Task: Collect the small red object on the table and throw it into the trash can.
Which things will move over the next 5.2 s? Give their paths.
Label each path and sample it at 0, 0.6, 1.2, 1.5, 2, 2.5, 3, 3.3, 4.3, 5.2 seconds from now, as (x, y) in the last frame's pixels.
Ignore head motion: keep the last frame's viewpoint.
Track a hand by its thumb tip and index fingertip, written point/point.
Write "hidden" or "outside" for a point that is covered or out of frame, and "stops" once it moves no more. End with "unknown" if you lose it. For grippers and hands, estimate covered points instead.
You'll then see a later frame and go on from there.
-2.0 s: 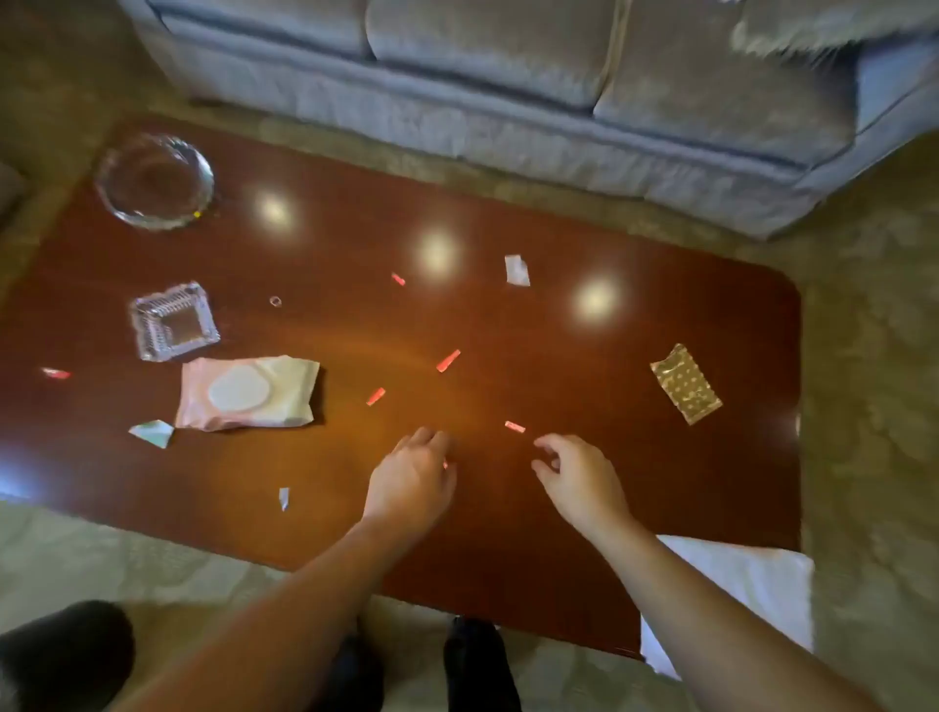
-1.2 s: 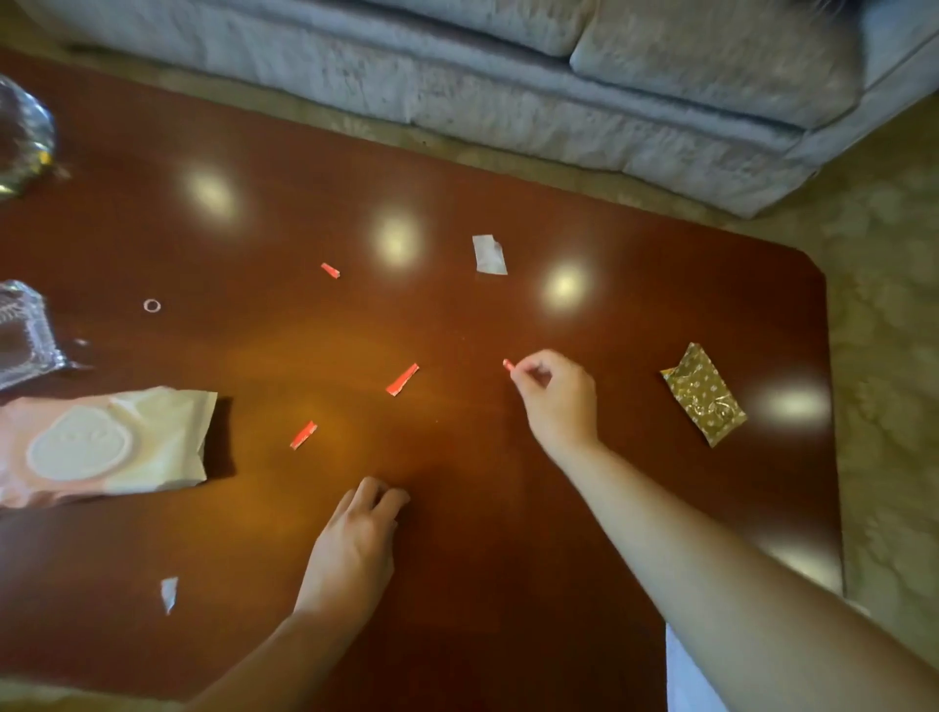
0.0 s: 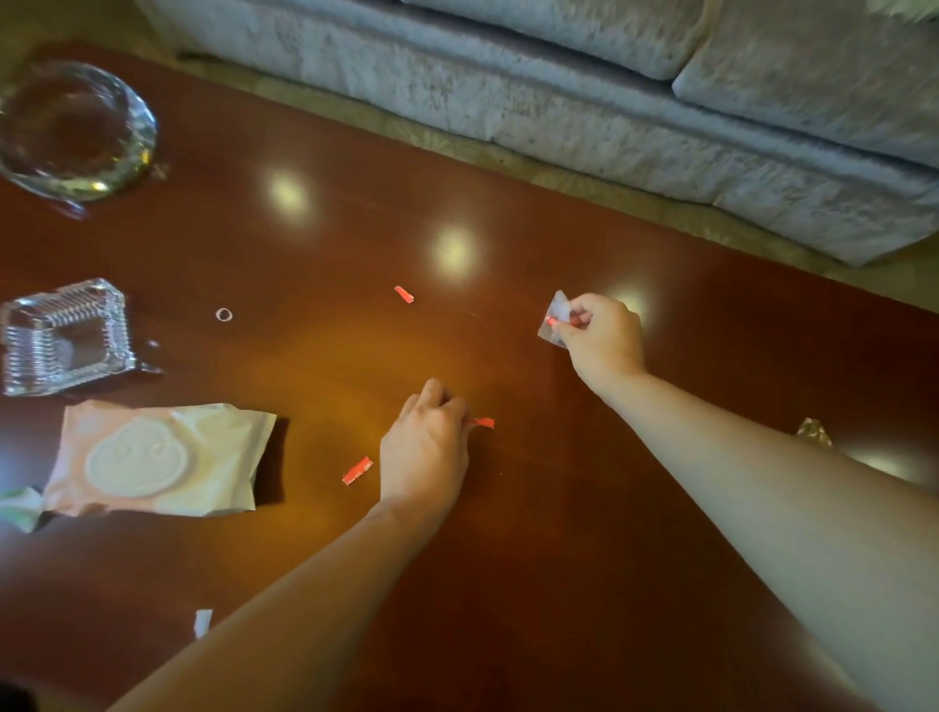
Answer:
translucent white wrapper piece: (556, 319) (392, 304) (392, 299) (392, 305) (382, 292) (383, 291) (330, 454) (314, 501) (205, 318) (210, 321)
red paper strip: (552, 321) (387, 305) (391, 304) (390, 311) (381, 294) (381, 298) (324, 457) (307, 504) (208, 325) (211, 326)
long red paper strip: (483, 423) (357, 466) (364, 465) (366, 465) (365, 473) (324, 528) (199, 625) (200, 628) (100, 570) (34, 500)
small white paper scrap: (202, 622) (202, 622) (202, 622) (202, 622) (202, 622) (202, 622) (202, 615) (214, 607) hidden hidden
left hand: (472, 416)/(469, 411) (340, 477)/(339, 468) (345, 460)/(351, 454) (345, 462)/(350, 456) (348, 471)/(353, 471) (312, 531)/(312, 531) (183, 636)/(183, 649) (188, 637)/(183, 632) (86, 580)/(88, 588) (9, 505)/(13, 503)
right hand: (560, 322)/(562, 329) (405, 305)/(406, 314) (407, 301)/(411, 312) (404, 305)/(406, 314) (399, 287)/(402, 293) (391, 297)/(399, 299) (335, 457)/(348, 469) (318, 500)/(327, 513) (220, 330)/(237, 329) (223, 325)/(232, 337)

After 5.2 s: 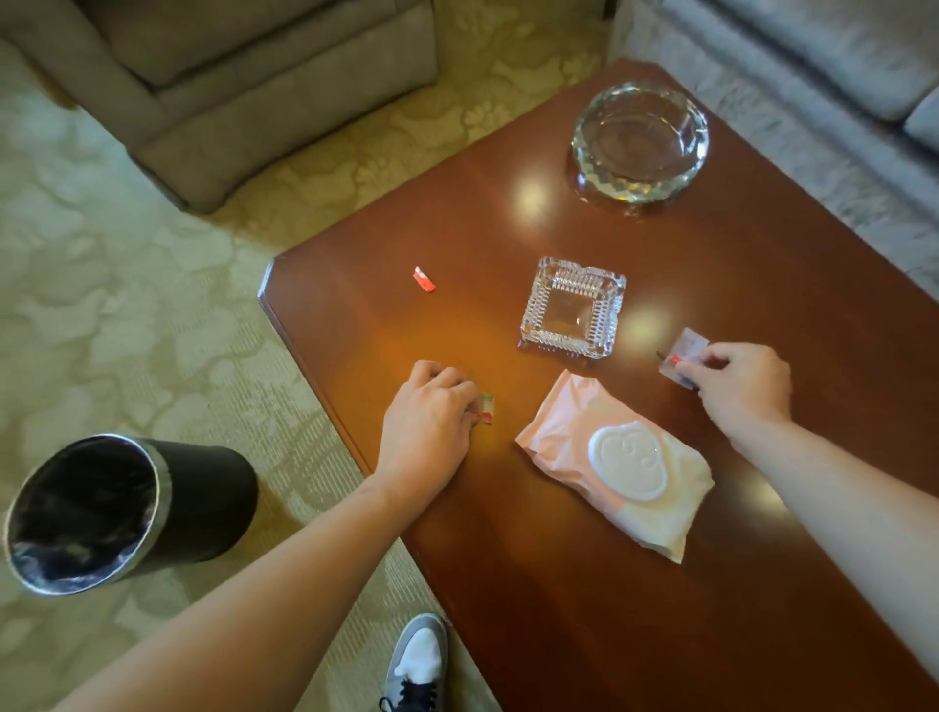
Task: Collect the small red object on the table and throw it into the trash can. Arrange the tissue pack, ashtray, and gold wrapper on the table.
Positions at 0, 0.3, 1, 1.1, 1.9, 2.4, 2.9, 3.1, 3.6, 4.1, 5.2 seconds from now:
pink and cream tissue pack: (618, 464) (618, 464) (618, 464) (618, 464) (618, 464) (618, 464) (618, 464) (618, 464) (618, 464) (618, 464) (879, 509)
translucent white wrapper piece: (684, 358) (636, 276) (420, 281) (415, 277) (104, 436) outside (34, 526) hidden hidden hidden hidden
red paper strip: (675, 360) (595, 337) (415, 284) (409, 282) (89, 458) outside hidden hidden hidden hidden hidden
long red paper strip: (484, 417) (483, 411) (354, 378) (346, 378) (54, 447) outside hidden hidden hidden hidden hidden
green and white paper scrap: (483, 407) (482, 405) (353, 379) (344, 379) (57, 453) outside hidden hidden hidden hidden hidden
left hand: (474, 412)/(475, 411) (467, 404)/(468, 408) (357, 374)/(348, 374) (346, 375)/(339, 373) (62, 472)/(63, 459) outside outside outside/(8, 536) unknown
right hand: (681, 364)/(689, 381) (632, 281)/(629, 275) (427, 284)/(424, 286) (428, 282)/(422, 289) (82, 475)/(105, 469) outside (57, 528)/(49, 517) (68, 522)/(68, 520) (97, 567)/(73, 554) outside/(710, 711) (926, 628)/outside

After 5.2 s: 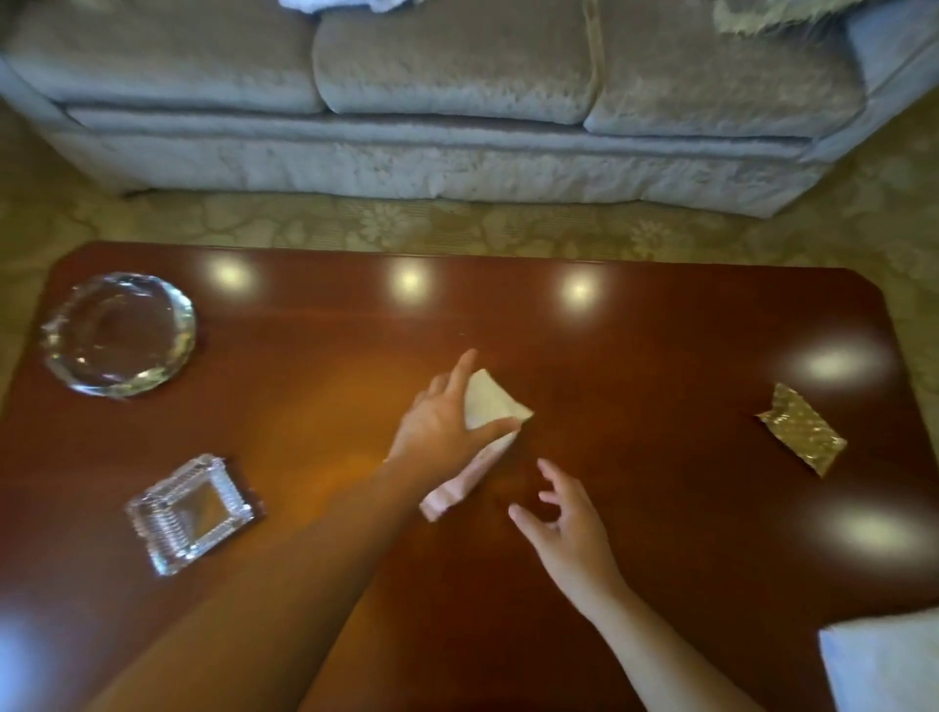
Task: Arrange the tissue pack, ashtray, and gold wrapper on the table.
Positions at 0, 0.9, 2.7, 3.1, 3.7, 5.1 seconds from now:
pink and cream tissue pack: (472, 433) (309, 364) (286, 352) (267, 337) (267, 337) (274, 346)
square glass ashtray: (191, 512) (202, 498) (88, 322) stops
gold patterned wrapper: (803, 429) (803, 429) (803, 429) (803, 429) (780, 438) (142, 425)
left hand: (518, 420)/(475, 350) (167, 507)/(153, 530) (172, 329)/(155, 323) unknown
right hand: (512, 503)/(540, 455) (252, 380)/(294, 317) (250, 361)/(287, 297) (576, 337)/(582, 311) (793, 432)/(796, 418) (246, 360)/(284, 355)

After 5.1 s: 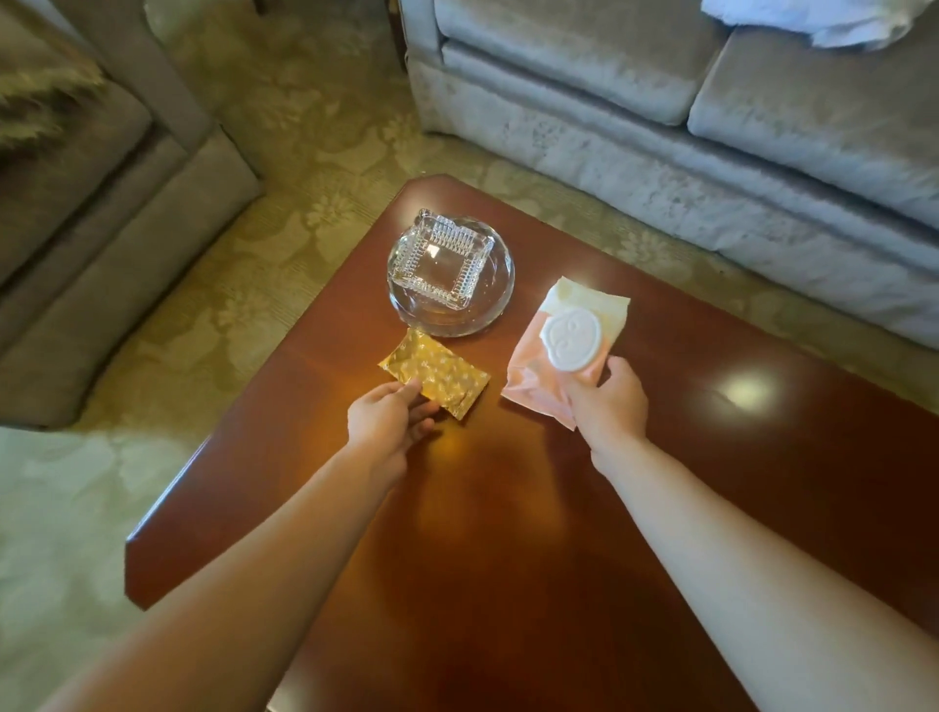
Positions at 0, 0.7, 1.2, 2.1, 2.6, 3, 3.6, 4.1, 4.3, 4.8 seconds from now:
pink and cream tissue pack: (565, 351) (559, 360) (547, 339) stops
gold patterned wrapper: (434, 371) (557, 317) (563, 314) hidden hidden hidden hidden hidden (542, 318) (542, 318)
left hand: (418, 384)/(416, 390) (530, 297)/(526, 292) (530, 312)/(514, 292) outside outside outside outside outside outside outside
right hand: (556, 361)/(583, 370) (586, 371)/(581, 349) (603, 380)/(594, 351) outside outside outside outside outside outside outside

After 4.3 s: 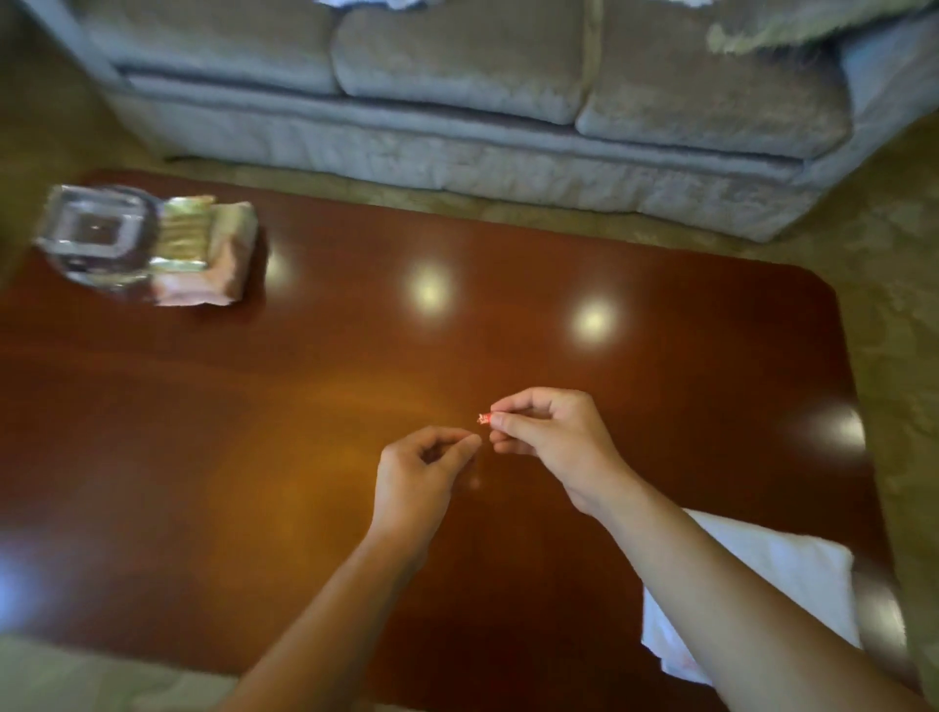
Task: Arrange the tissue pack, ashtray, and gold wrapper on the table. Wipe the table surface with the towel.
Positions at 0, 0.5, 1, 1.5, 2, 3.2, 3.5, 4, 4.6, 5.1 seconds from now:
white folded towel: (756, 590) (756, 590) (756, 590) (756, 590) (756, 590) (774, 303) (779, 441) (744, 676) (649, 303) (640, 384)
tiny red scrap: (484, 420) outside outside hidden hidden hidden hidden hidden hidden hidden
left hand: (472, 439)/(478, 438) outside outside (66, 615)/(69, 610) (708, 531)/(676, 478) (768, 300)/(761, 264) (767, 450)/(770, 402) (722, 679)/(700, 633) (638, 296)/(631, 262) (620, 390)/(616, 350)
right hand: (496, 422)/(489, 415) outside outside (182, 623)/(162, 628) (791, 554)/(823, 519) (806, 318)/(812, 291) (818, 471)/(824, 437) (785, 678)/(796, 635) (667, 301)/(679, 273) (658, 396)/(667, 362)

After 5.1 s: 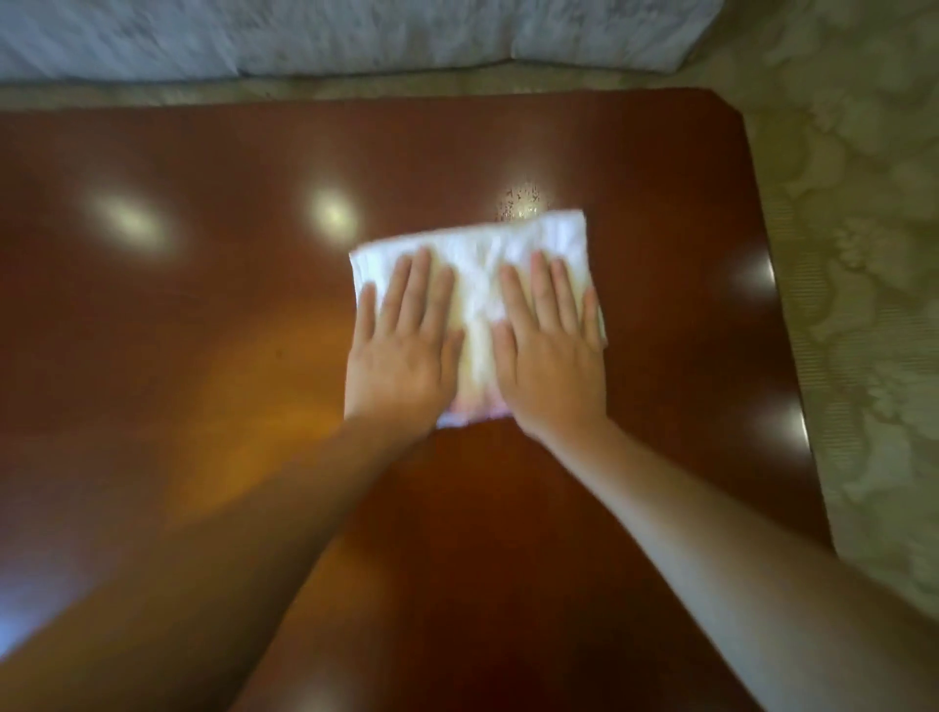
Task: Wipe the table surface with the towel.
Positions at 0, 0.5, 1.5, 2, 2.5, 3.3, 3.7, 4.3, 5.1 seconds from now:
white folded towel: (475, 316) (444, 665) (254, 222) (299, 580) (299, 506) (373, 198) (638, 328) (227, 602) (256, 230)
left hand: (449, 331)/(436, 272) (407, 681)/(398, 606) (214, 201)/(187, 150) (283, 599)/(258, 526) (286, 482)/(268, 417) (372, 183)/(344, 128) (646, 316)/(635, 253) (193, 612)/(183, 555) (243, 226)/(203, 178)
right hand: (503, 327)/(512, 274) (475, 665)/(491, 592) (258, 211)/(264, 157) (319, 590)/(336, 520) (317, 497)/(330, 439) (407, 191)/(419, 144) (678, 345)/(699, 300) (237, 626)/(247, 560) (276, 231)/(282, 179)

